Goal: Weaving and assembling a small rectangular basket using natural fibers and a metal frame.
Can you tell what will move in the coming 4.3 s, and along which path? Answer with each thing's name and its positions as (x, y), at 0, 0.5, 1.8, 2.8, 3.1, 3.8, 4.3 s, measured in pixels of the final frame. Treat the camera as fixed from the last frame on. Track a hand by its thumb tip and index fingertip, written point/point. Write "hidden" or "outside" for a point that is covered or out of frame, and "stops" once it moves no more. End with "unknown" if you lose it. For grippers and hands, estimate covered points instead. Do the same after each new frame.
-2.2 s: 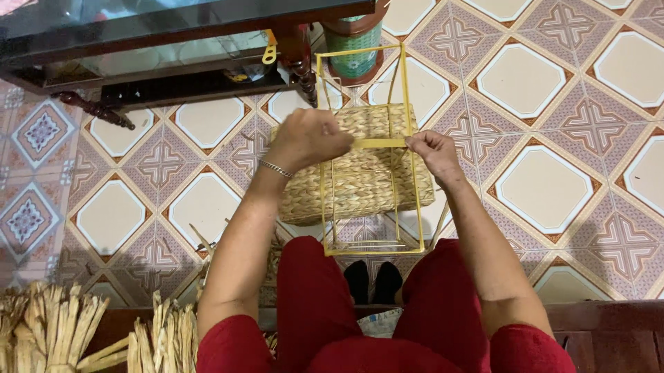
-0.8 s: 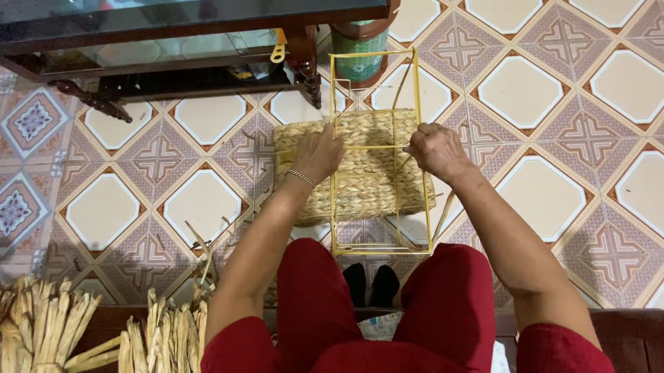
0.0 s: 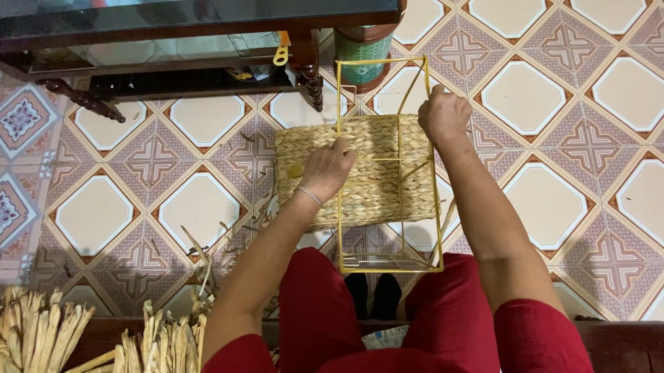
yellow wire basket frame: (386, 166) (388, 164) (384, 144) (377, 146) (372, 158) (373, 158) (374, 164)
roll of yellow tape: hidden hidden (333, 166) (321, 171) (320, 179) (323, 183) (353, 279)
black scissors: hidden hidden (542, 371) (527, 314) (380, 272) (338, 245) (527, 296)
left hand: (342, 157)/(342, 158) (347, 159)/(343, 160) (331, 143)/(331, 134) (327, 156)/(325, 151) (326, 159)/(324, 155) (330, 162)/(328, 160) (373, 265)/(375, 262)
right hand: (427, 102)/(439, 96) (423, 99)/(431, 108) outside/(545, 372) (544, 312)/(514, 313) (410, 236)/(394, 259) (354, 205)/(361, 219) (519, 302)/(534, 279)

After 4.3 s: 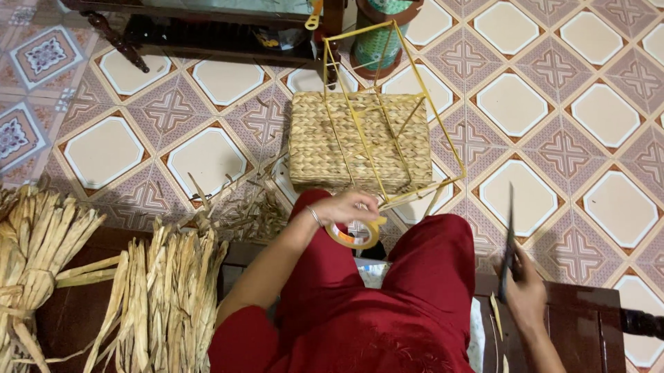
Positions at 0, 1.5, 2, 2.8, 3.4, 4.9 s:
yellow wire basket frame: (386, 116) (386, 116) (386, 116) (386, 116) (386, 116) (414, 135)
roll of yellow tape: (354, 229) (377, 243) (387, 236) (395, 228) (405, 227) (561, 333)
black scissors: (508, 254) hidden hidden (547, 351) stops
left hand: (374, 216)/(375, 216) (388, 221)/(389, 222) (390, 231)/(395, 222) (391, 227)/(394, 213) (393, 228)/(384, 206) (321, 162)/(331, 162)
right hand: (500, 266)/(514, 249) (403, 230)/(395, 215) (401, 227)/(398, 238) (400, 227)/(404, 227) (398, 224)/(395, 226) (529, 345)/(546, 328)

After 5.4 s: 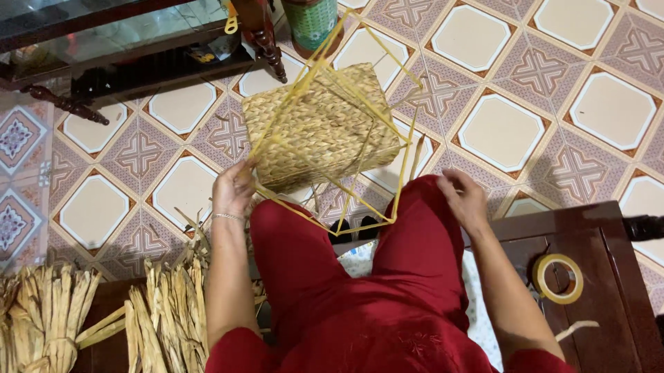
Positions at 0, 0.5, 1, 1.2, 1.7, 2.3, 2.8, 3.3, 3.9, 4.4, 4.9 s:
yellow wire basket frame: (334, 130) (313, 132) (326, 117) (326, 123) (324, 128) (340, 145) (336, 149) (335, 151) (339, 160) (342, 159) (345, 162)
left hand: (242, 163)/(251, 165) (217, 160)/(227, 158) (214, 102)/(222, 101) (221, 99)/(228, 100) (245, 165)/(246, 171) (278, 175)/(271, 180) (263, 182)/(271, 187) (263, 195)/(257, 184) (272, 209)/(265, 201) (285, 216)/(269, 205) (280, 210)/(273, 204)
right hand: (441, 182)/(443, 174) (414, 90)/(425, 91) (426, 112)/(421, 116) (426, 128)/(421, 133) (434, 133)/(425, 139) (427, 155)/(421, 160) (448, 155)/(433, 162) (432, 172)/(424, 169) (418, 189)/(423, 180) (354, 191)/(362, 194) (351, 171)/(360, 175)

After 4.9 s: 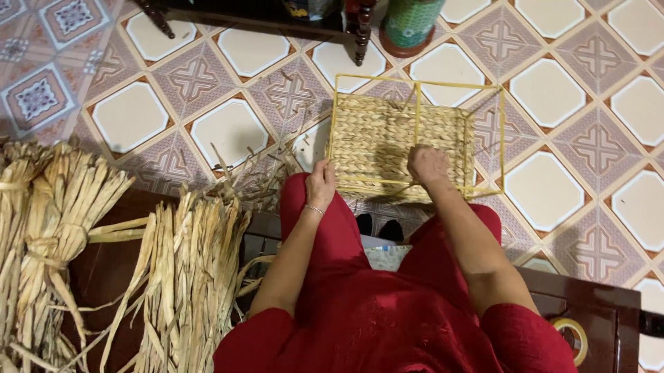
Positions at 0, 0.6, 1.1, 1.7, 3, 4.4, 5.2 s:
yellow wire basket frame: (413, 140) (415, 149) (413, 153) (422, 147) (402, 126) (410, 117) (410, 136)
dried fiber strand: hidden hidden hidden hidden hidden (192, 217) (388, 187)
left hand: (334, 166)/(327, 158) (326, 176)/(328, 166) (324, 179)/(326, 170) (336, 170)/(337, 163) (184, 249)/(185, 244) (194, 238)/(197, 232) (366, 199)/(365, 196)
right hand: (412, 151)/(418, 158) (413, 124)/(415, 133) (410, 108)/(419, 116) (424, 97)/(421, 102) (409, 174)/(418, 156) (415, 170)/(421, 157) (425, 168)/(415, 165)

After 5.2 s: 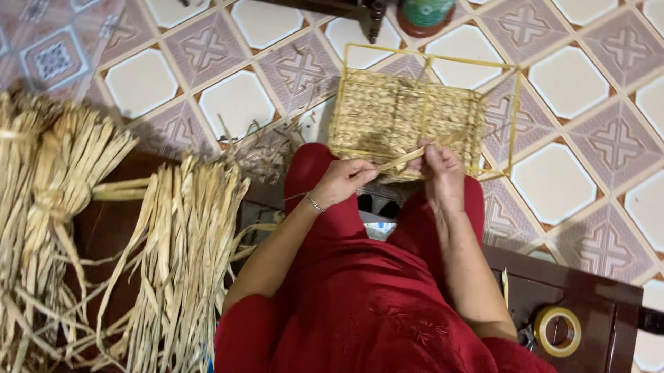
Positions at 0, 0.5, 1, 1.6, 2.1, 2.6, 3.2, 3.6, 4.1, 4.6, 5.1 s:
dried fiber strand: (394, 163) (445, 161) (263, 168) hidden hidden hidden hidden hidden hidden hidden hidden
dried fiber strand: hidden hidden hidden hidden hidden (187, 202) (165, 160) (377, 149) (432, 169) (435, 171) (429, 173)
left hand: (371, 172)/(371, 171) (362, 168)/(360, 166) (257, 179)/(258, 178) (192, 280)/(165, 258) (209, 222)/(202, 220) (194, 226)/(194, 223) (178, 179)/(171, 163) (355, 162)/(361, 168) (414, 177)/(414, 173) (447, 170)/(449, 163) (435, 172)/(431, 169)
right hand: (434, 146)/(424, 143) (528, 158)/(522, 149) (419, 155)/(424, 142) (420, 149)/(419, 147) (424, 150)/(423, 148) (427, 148)/(426, 146) (427, 148)/(428, 142) (430, 147)/(430, 136) (473, 158)/(471, 159) (452, 173)/(463, 161) (442, 173)/(451, 156)

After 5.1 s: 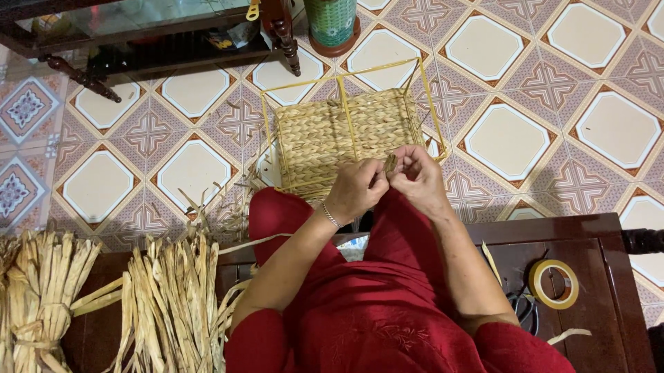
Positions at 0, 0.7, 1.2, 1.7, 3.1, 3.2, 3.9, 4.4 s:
dried fiber strand: (380, 178) (382, 175) (401, 174) (407, 192) (380, 185) (381, 182) (503, 147) (455, 137)
left hand: (383, 175)/(379, 174) (346, 142)/(365, 141) (406, 182)/(406, 182) (404, 196)/(414, 195) (387, 176)/(393, 173) (389, 172)/(397, 169) (285, 173)/(272, 164) (289, 170)/(294, 172)
right hand: (394, 174)/(395, 156) (423, 146)/(422, 126) (404, 140)/(403, 136) (475, 83)/(465, 94) (484, 131)/(512, 110) (426, 167)/(439, 138) (500, 151)/(501, 152) (448, 152)/(446, 154)

